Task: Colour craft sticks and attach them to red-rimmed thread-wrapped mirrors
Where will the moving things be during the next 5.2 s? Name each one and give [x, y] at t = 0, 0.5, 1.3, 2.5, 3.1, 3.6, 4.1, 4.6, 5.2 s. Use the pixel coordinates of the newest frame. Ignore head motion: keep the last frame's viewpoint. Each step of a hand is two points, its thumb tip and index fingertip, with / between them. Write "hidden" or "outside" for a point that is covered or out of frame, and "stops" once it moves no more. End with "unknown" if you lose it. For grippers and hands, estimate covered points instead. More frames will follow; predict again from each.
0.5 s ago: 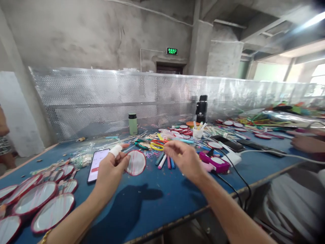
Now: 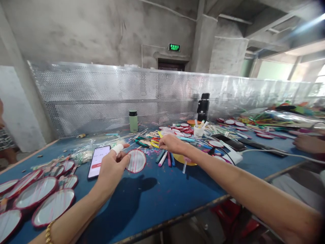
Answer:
small red-rimmed thread-wrapped mirror: [136, 161] [134, 158] [134, 159] [141, 163] [144, 166] [143, 173] [143, 174] [143, 177] [132, 176]
left hand: [132, 153]/[130, 147] [130, 151]/[128, 144] [130, 151]/[129, 144] [135, 158]/[136, 150] [143, 158]/[142, 149] [144, 163]/[146, 151] [144, 164]/[147, 151] [145, 166]/[148, 152] [140, 164]/[145, 152]
right hand: [157, 148]/[158, 144] [155, 152]/[155, 148] [153, 154]/[153, 151] unknown

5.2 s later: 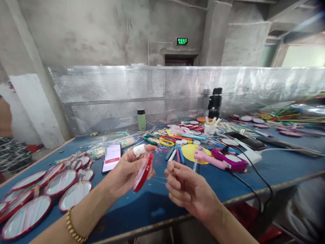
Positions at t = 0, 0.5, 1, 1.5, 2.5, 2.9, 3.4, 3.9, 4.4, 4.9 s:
small red-rimmed thread-wrapped mirror: [143, 172] [146, 174] [152, 160] [153, 163] [151, 165] [151, 164] [148, 162] stops
thin purple elastic thread loop: [158, 180] [161, 197] hidden hidden hidden hidden hidden hidden hidden hidden
left hand: [150, 161]/[155, 149] [152, 162]/[157, 150] [148, 150]/[144, 141] [149, 152]/[145, 142] [147, 152]/[142, 140] [147, 153]/[143, 141] [143, 152]/[139, 140] stops
right hand: [172, 172]/[170, 172] [163, 224]/[151, 208] [163, 179]/[166, 153] [149, 174]/[156, 149] [141, 186]/[146, 156] [145, 171]/[146, 159] [147, 179]/[146, 167] [147, 191]/[148, 170] [149, 192]/[150, 175] [148, 188]/[149, 171]

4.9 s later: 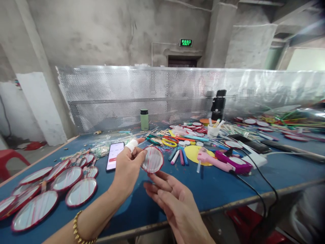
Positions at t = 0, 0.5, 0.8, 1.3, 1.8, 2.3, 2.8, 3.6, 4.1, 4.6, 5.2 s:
left hand: [148, 150]/[144, 141] [148, 150]/[143, 141] [150, 151]/[145, 142] [151, 151]/[146, 143] [148, 152]/[147, 141] [147, 151]/[146, 142] [148, 151]/[147, 141] [147, 150]/[145, 141] [151, 152]/[147, 142] [152, 152]/[148, 142] [155, 152]/[153, 142]
right hand: [155, 187]/[154, 171] [155, 187]/[155, 172] [161, 187]/[158, 169] [173, 170]/[171, 166] [159, 171]/[156, 173] [156, 173]/[154, 175] [159, 174]/[156, 176] [163, 169]/[162, 168] [163, 151]/[160, 151] [163, 152]/[162, 154] [174, 149]/[167, 151]

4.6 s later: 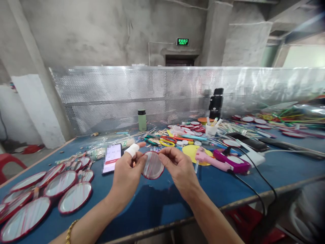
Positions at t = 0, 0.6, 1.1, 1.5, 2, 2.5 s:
small red-rimmed thread-wrapped mirror: [152, 165] [148, 164] [137, 169] [139, 167] [152, 166] [155, 169]
left hand: [147, 154]/[144, 144] [150, 154]/[148, 143] [154, 161]/[151, 169] [152, 155]/[156, 147] [145, 153]/[145, 144] [148, 157]/[147, 159]
right hand: [158, 153]/[158, 155] [169, 150]/[162, 152] [163, 162]/[158, 159] [138, 190]/[156, 148] [156, 180]/[164, 154] [154, 181]/[159, 149]

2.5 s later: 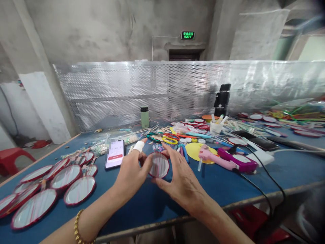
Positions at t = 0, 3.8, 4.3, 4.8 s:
small red-rimmed thread-wrapped mirror: [158, 165] [151, 166] stops
left hand: [150, 154]/[149, 156] [149, 174]/[151, 146] [163, 151]/[165, 141] [154, 151]/[159, 141]

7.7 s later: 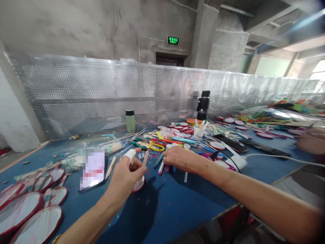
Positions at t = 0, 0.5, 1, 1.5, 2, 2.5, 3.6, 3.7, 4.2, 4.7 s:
wooden craft stick: [145, 163] [143, 163] [144, 164] [147, 169] [152, 177] [152, 177] [153, 179] stops
teal marker: [158, 161] [157, 163] [168, 134] [182, 152] [180, 169] [178, 171] stops
left hand: [149, 165]/[139, 148] [148, 164]/[137, 148] [148, 166]/[138, 150] [151, 168]/[141, 151] [157, 175]/[150, 162] [159, 175]/[151, 163] [160, 176]/[156, 168] stops
right hand: [166, 163]/[169, 166] [160, 155]/[162, 160] [165, 138]/[165, 141] [173, 147]/[170, 150] [169, 164]/[164, 162] [166, 165]/[161, 164] [165, 167]/[161, 165] stops

